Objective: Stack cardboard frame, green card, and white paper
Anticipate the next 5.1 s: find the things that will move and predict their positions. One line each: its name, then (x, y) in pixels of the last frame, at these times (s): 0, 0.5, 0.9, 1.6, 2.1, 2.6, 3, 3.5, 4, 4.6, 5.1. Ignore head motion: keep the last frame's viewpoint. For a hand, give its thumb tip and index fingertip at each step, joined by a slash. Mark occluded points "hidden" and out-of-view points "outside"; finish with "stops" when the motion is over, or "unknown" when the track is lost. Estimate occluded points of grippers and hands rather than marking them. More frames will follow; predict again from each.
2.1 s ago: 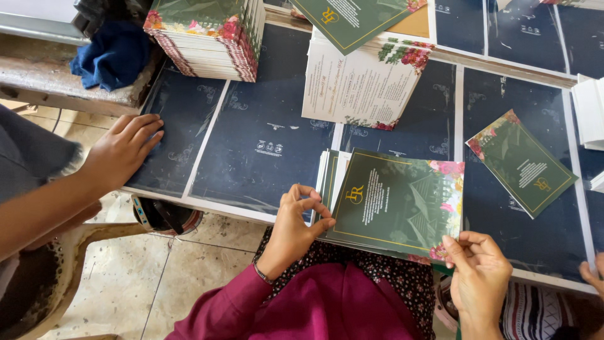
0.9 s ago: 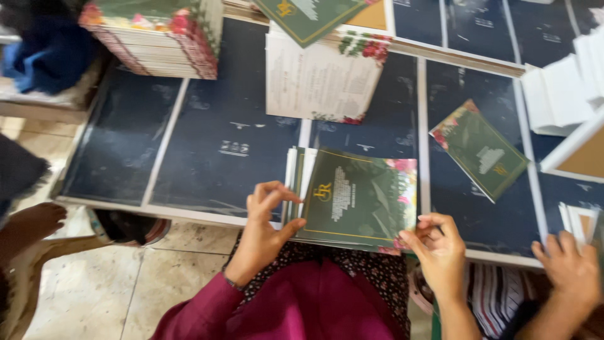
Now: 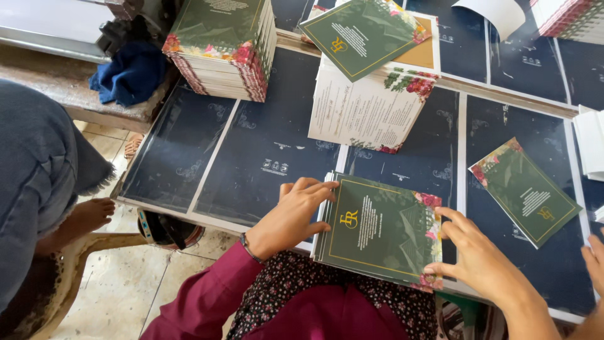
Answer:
green floral card: (364, 34) (364, 34) (365, 24) (244, 177) (236, 169) (196, 79) (371, 213) (406, 231) (395, 230) stops
white-edged cardboard frame: (366, 109) (366, 109) (357, 110) (384, 228) (376, 240) (376, 240) (376, 240) hidden hidden hidden hidden
green floral card with white back: hidden hidden hidden hidden (240, 214) (244, 175) stops
left hand: (327, 233)/(330, 209) (330, 159)/(329, 143) (351, 81)/(354, 72) (234, 235)/(238, 227) (227, 202)/(227, 205) (147, 99)/(152, 105) (313, 242)/(317, 227) (338, 241)/(330, 241) (339, 249)/(332, 243) (337, 253)/(328, 245) (331, 249)/(326, 245)
right hand: (427, 271)/(442, 250) (394, 117)/(398, 95) (389, 106)/(395, 88) (388, 283)/(397, 256) (259, 231)/(253, 224) (325, 174)/(302, 180) (430, 243)/(430, 228) (460, 259)/(481, 242) (454, 246)/(454, 241) (440, 263)/(449, 241) (436, 264)/(443, 239)

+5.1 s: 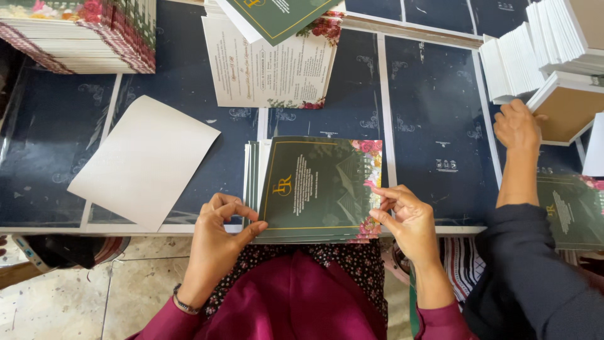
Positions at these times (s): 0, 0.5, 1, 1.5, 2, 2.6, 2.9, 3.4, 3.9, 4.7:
green floral card with white back: (144, 161) (144, 161) (144, 161) (144, 161) (144, 161) (151, 160) (147, 154) (173, 115) (311, 166) (337, 186)
white-edged cardboard frame: (271, 64) (271, 64) (271, 64) (271, 64) (271, 64) (259, 76) (274, 135) (234, 259) (234, 259) hidden
left hand: (264, 223)/(258, 221) (269, 224)/(264, 177) (265, 202)/(264, 159) (265, 201)/(266, 161) (257, 198)/(258, 170) (148, 214)/(121, 181) (205, 167)/(183, 153) (141, 113)/(135, 119) (210, 129)/(204, 97) (268, 210)/(261, 209)
right hand: (370, 213)/(374, 188) (372, 211)/(369, 176) (371, 211)/(370, 188) (370, 171)/(373, 157) (335, 99)/(336, 71) (310, 67)/(308, 53) (368, 155)/(359, 155) (353, 215)/(354, 198) (375, 198)/(381, 190) (394, 214)/(396, 210)

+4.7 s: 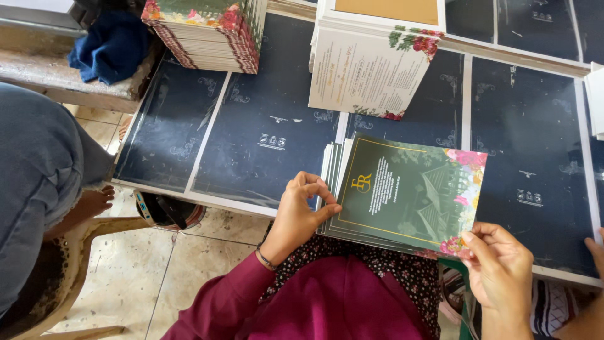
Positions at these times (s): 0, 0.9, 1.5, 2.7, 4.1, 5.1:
green floral card with white back: (408, 196) (398, 196) (395, 198) (390, 197) (385, 197) hidden
white-edged cardboard frame: (370, 73) (370, 73) (370, 73) (370, 73) (359, 69) (392, 195)
left hand: (340, 208)/(334, 205) (337, 212)/(329, 206) (342, 208)/(346, 176) (339, 187)/(344, 157) (344, 194)/(341, 151) (350, 175)/(320, 171)
right hand: (465, 234)/(468, 231) (442, 231)/(451, 227) (448, 234)/(444, 205) (436, 205)/(446, 185) (382, 70)/(397, 45) (440, 200)/(438, 200)

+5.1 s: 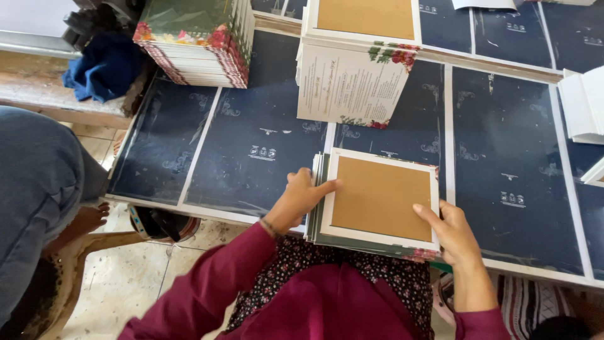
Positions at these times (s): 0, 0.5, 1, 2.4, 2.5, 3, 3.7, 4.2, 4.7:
white-edged cardboard frame: (382, 200) (392, 200) (384, 217) (377, 207) (373, 198) (365, 200) (362, 207) stops
stack of invitation cards: (375, 207) (382, 206) (385, 187) (382, 188) (373, 195) (365, 201) stops
green floral card: hidden hidden hidden hidden hidden (444, 64) (448, 76) (447, 77) (449, 72)
left hand: (341, 182)/(313, 179) (357, 175)/(329, 164) (335, 199)/(322, 133) (325, 213)/(315, 173) (325, 209)/(314, 197) (313, 179)/(286, 189) (281, 172)/(288, 171) stops
right hand: (429, 204)/(428, 205) (422, 211)/(426, 190) (411, 231)/(436, 180) (406, 235)/(409, 221) (415, 228)/(408, 213) (422, 214)/(403, 220) (462, 129)/(455, 121) (460, 127)/(453, 120) (476, 113)/(473, 115)

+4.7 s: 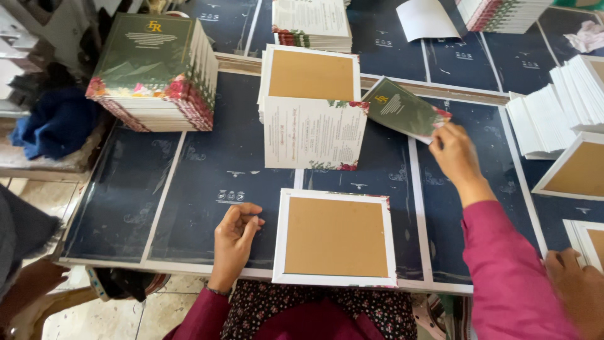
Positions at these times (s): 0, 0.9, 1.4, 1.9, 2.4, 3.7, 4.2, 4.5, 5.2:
green floral card: (406, 110) (312, 241) (326, 246) (340, 243) (338, 239) (336, 241) (334, 241) (336, 240) hidden
green floral card with white back: hidden (224, 197) (198, 209) (198, 209) (198, 209) (198, 209) (198, 209) (198, 209) (207, 207)
white-edged cardboard frame: (314, 133) (314, 133) (314, 133) (314, 133) (314, 133) (314, 133) (314, 133) (309, 133) (342, 233)
left hand: (254, 216)/(259, 213) (184, 235)/(188, 219) (275, 250)/(266, 254) (287, 246)/(281, 250) (286, 250)/(279, 251) (288, 253)/(286, 215) (287, 241)/(288, 204) (278, 233)/(279, 202) (178, 266)/(174, 237)
right hand: (438, 140)/(435, 142) (402, 267)/(401, 262) (395, 261)/(398, 256) (406, 268)/(411, 259) (400, 267)/(407, 261) (395, 268)/(391, 241) (382, 239)/(381, 211) (339, 133)/(339, 107) (363, 268)/(369, 271)

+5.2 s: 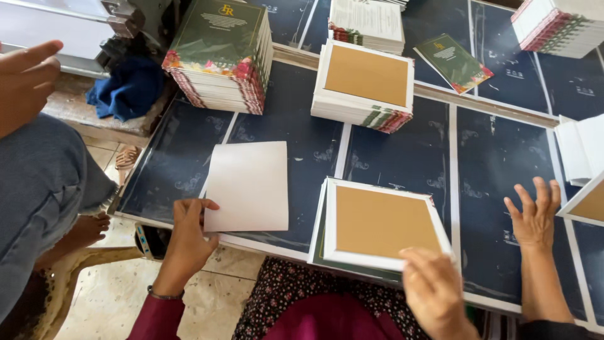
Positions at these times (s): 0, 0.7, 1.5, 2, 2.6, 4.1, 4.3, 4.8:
green floral card with white back: (247, 186) (304, 225) (391, 226) (392, 230) (375, 228) (376, 231) stops
white-edged cardboard frame: (385, 225) (372, 249) hidden hidden hidden hidden hidden hidden
left hand: (216, 237)/(216, 209) (324, 192)/(313, 188) (326, 245)/(319, 245) (329, 247)/(321, 244) (322, 250)/(313, 247) (326, 233)/(328, 202) (326, 221)/(329, 190) (327, 222)/(330, 190)
right hand: (401, 262)/(407, 265) (398, 230)/(408, 214) (449, 274)/(450, 272) (443, 276)/(445, 271) (427, 269)/(432, 269) (428, 261)/(425, 242) (423, 242)/(420, 215) (398, 154)/(408, 136)

